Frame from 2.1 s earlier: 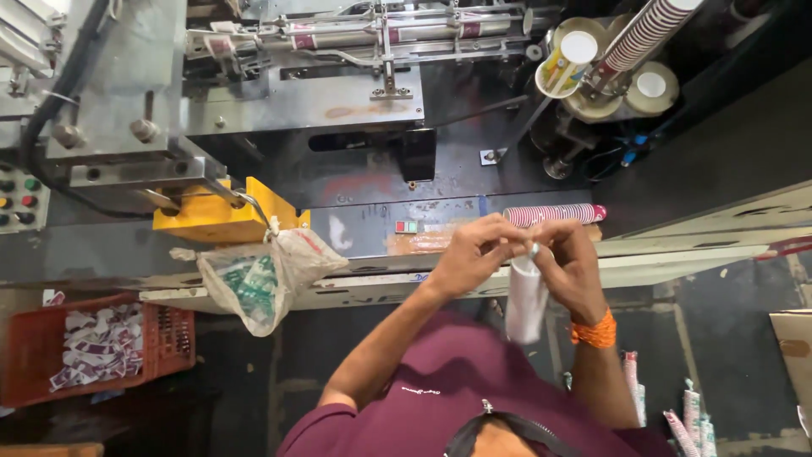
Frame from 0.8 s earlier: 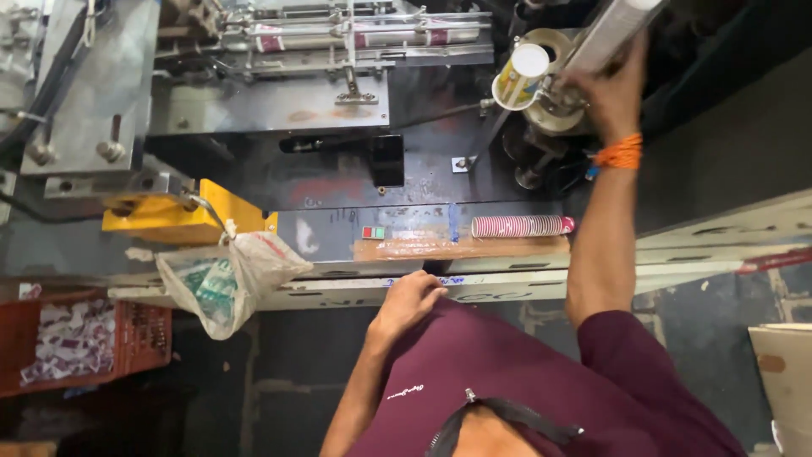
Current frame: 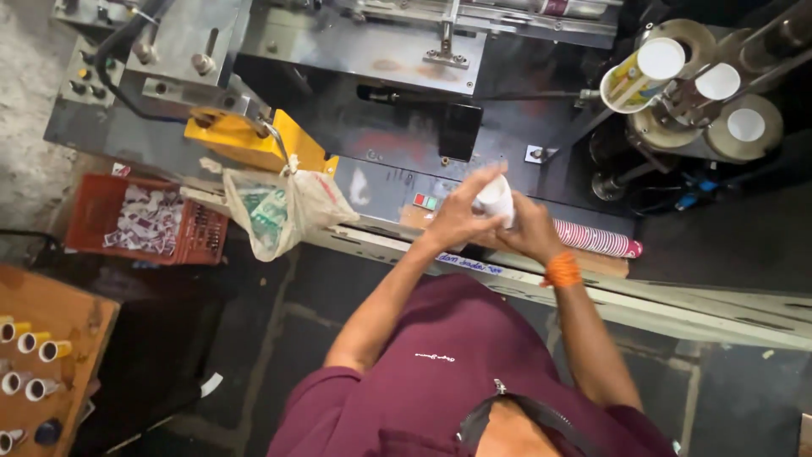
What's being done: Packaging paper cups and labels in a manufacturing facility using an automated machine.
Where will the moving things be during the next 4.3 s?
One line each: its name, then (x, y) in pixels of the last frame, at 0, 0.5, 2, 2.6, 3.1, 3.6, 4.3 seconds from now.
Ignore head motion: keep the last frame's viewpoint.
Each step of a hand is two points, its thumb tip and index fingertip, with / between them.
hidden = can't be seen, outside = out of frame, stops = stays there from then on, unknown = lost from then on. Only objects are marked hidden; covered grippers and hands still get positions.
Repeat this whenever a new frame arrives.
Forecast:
long red-striped stack of paper cups: (587, 237) (567, 212) (570, 205) (573, 215) stops
shorter stack of maroon and white paper cups: (495, 201) (496, 201) (383, 158) (395, 165) stops
clear plastic sleeve with green print: hidden hidden hidden hidden (223, 186) (268, 236) (313, 218)
left hand: (505, 223)/(496, 162) (487, 209)/(504, 187) (385, 167)/(359, 154) (249, 209)/(249, 208) (243, 200)/(242, 194) (263, 208)/(261, 197) (285, 177)/(290, 162)
right hand: (498, 227)/(504, 188) (557, 229)/(556, 200) (514, 205)/(513, 181) (375, 218)/(369, 204) (241, 198)/(234, 192) (247, 218)/(249, 216) (385, 276)/(379, 267)

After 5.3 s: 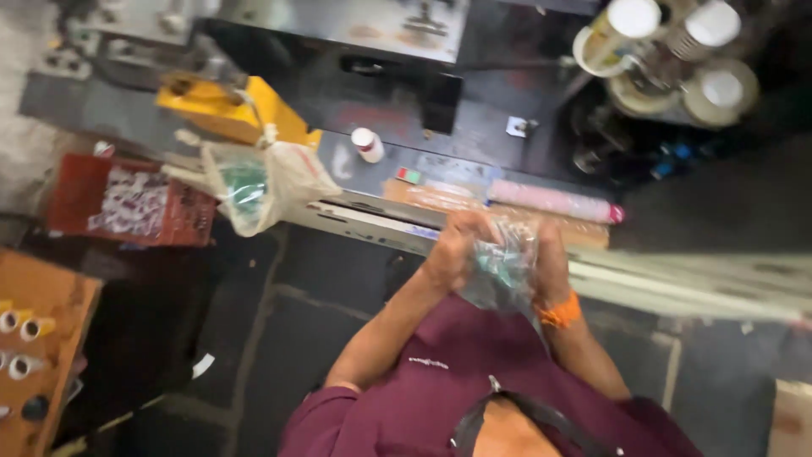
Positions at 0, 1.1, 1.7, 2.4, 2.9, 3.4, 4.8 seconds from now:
long red-striped stack of paper cups: (556, 202) (494, 173) (518, 179) (514, 224) (488, 226) (454, 275) (509, 274)
clear plastic sleeve with green print: (500, 260) (465, 191) (501, 197) (506, 208) (478, 208) (447, 254) (515, 264)
left hand: (484, 228)/(492, 236) (466, 163)/(472, 156) (497, 142)/(497, 141) (492, 197)/(491, 176) (487, 205)/(484, 182) (451, 250)/(463, 241) (519, 245)/(538, 233)
right hand: (547, 228)/(522, 242) (488, 169)/(510, 133) (529, 166)/(536, 161) (510, 146)/(513, 148) (472, 226)/(484, 192) (461, 230)/(464, 218) (546, 244)/(555, 237)

